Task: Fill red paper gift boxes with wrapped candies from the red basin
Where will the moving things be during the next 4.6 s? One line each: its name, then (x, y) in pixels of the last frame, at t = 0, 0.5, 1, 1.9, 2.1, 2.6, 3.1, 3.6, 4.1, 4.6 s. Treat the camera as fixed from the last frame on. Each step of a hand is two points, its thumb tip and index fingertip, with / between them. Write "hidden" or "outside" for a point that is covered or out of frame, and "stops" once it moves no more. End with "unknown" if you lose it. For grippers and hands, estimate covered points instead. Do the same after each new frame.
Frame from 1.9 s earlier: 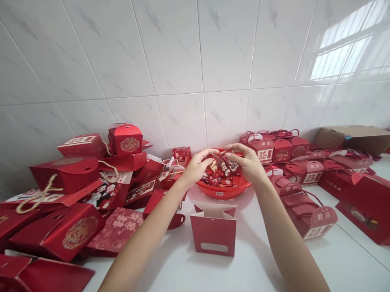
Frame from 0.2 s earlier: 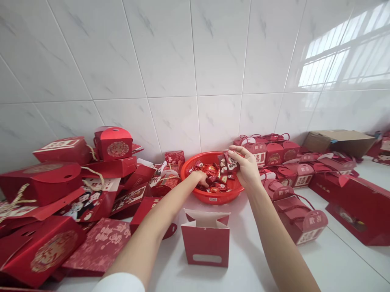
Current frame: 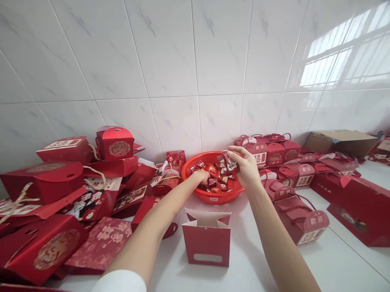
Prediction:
red paper gift bag with window: (207, 240) (207, 240) (207, 240) (209, 236) (209, 234) (209, 232) (208, 234) (207, 230) (210, 224) (212, 224)
handful of wrapped candies: (230, 163) (231, 162) (232, 165) (229, 168) (227, 169) (208, 189) (205, 255) (205, 250) (212, 242) (215, 239)
left hand: (208, 189)/(207, 183) (207, 177)/(206, 176) (203, 174)/(208, 172) (192, 208)/(205, 211) (199, 205)/(206, 208) (203, 207)/(208, 200) (204, 214)/(207, 197) (203, 203)/(207, 197) (198, 205)/(206, 195) (198, 206)/(203, 206)
right hand: (227, 151)/(230, 148) (229, 150)/(232, 147) (229, 152)/(233, 148) (224, 155)/(227, 150) (223, 156)/(227, 151) (201, 177)/(200, 174) (196, 182)/(195, 191) (197, 182)/(195, 181) (210, 187)/(209, 187) (220, 195)/(223, 200)

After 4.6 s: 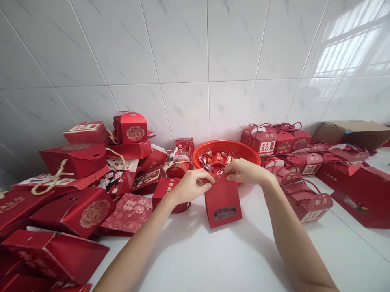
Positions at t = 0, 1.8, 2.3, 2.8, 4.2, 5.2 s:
red paper gift bag with window: (222, 200) hidden (361, 195) stops
red gift box with cord handles: (130, 128) (130, 128) (130, 128) hidden (222, 205) (223, 212)
left hand: (210, 185)/(215, 185) (212, 186)/(213, 184) (185, 152)/(188, 144) unknown

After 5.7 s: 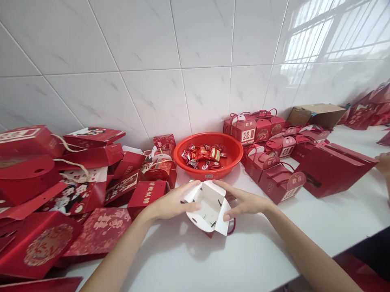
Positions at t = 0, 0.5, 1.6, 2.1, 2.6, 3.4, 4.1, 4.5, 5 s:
handful of wrapped candies: hidden hidden (205, 154) (216, 154) stops
left hand: (201, 206)/(203, 183) (201, 224)/(205, 180) (193, 188)/(197, 181) (198, 168)/(200, 164) (193, 149)/(193, 146) (196, 154)/(194, 153) (200, 150)/(198, 150) (197, 153)/(196, 148) (187, 167)/(196, 155)
right hand: (224, 221)/(211, 181) (229, 206)/(214, 179) (205, 162)/(204, 161) (208, 146)/(209, 147) (211, 145)/(212, 146) (214, 141)/(217, 143) stops

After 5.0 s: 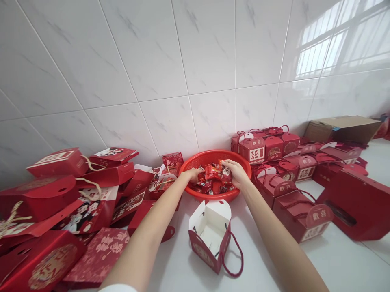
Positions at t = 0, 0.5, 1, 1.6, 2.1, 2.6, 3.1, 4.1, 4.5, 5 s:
red gift box with cord handles: (210, 236) (210, 236) (210, 236) (210, 238) (208, 241) (206, 244) (208, 242) (209, 237) (204, 238) (198, 245)
handful of wrapped candies: (225, 174) (225, 171) (223, 168) (208, 242) (208, 242) hidden hidden hidden hidden hidden
left hand: (194, 186)/(204, 173) (204, 171)/(206, 172) (203, 179)/(207, 176) (193, 242)/(202, 209) (189, 247)/(202, 211) (193, 238)/(198, 223) (200, 243)/(203, 225) (203, 242)/(203, 226) (201, 239)/(204, 203) (192, 235)/(205, 187)
right hand: (218, 162)/(222, 163) (221, 161)/(223, 161) (217, 155)/(217, 156) (195, 206)/(192, 210) (206, 213)/(205, 202) (224, 232)/(211, 211) (217, 223)/(207, 204) (226, 232)/(228, 235) (217, 230)/(214, 222) (197, 219)/(197, 206)

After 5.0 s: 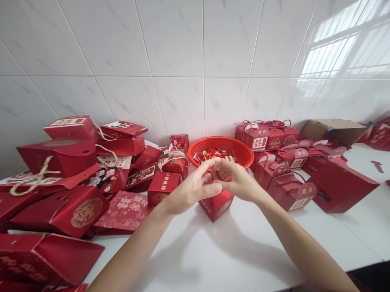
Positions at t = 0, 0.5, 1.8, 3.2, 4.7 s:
red gift box with cord handles: (216, 200) (223, 196) (315, 153) (309, 167) (309, 167)
small red box with gold emblem: (163, 188) (163, 188) (163, 188) (163, 188) (207, 202)
left hand: (222, 184)/(225, 157) (220, 185)/(224, 157) (224, 187)/(226, 183) (170, 167)/(173, 161) (198, 199)/(199, 191)
right hand: (213, 183)/(213, 174) (224, 165)/(224, 164) (331, 131)/(328, 131) (291, 133)/(292, 134) (211, 179)/(204, 182)

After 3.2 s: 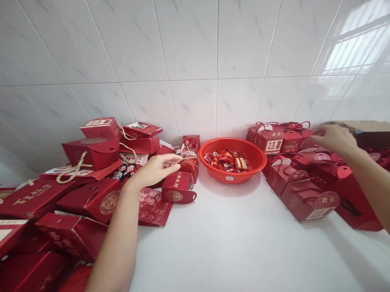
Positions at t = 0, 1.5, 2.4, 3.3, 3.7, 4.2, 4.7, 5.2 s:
small red box with gold emblem: (177, 187) (217, 202) (217, 204) (220, 201) stops
handful of wrapped candies: hidden hidden hidden hidden (227, 155) (241, 154) stops
left hand: (183, 166)/(185, 161) (208, 198)/(209, 191) (203, 222)/(215, 184) (206, 193)/(206, 166) (206, 178)/(208, 165) (214, 160)/(219, 159) (218, 177)/(222, 172) (229, 158)/(230, 152)
right hand: (309, 136)/(311, 137) (222, 179)/(214, 182) (235, 213)/(219, 181) (231, 174)/(223, 169) (228, 160)/(222, 156) (237, 147)/(237, 148) (237, 147)/(237, 148) (239, 152)/(238, 148)

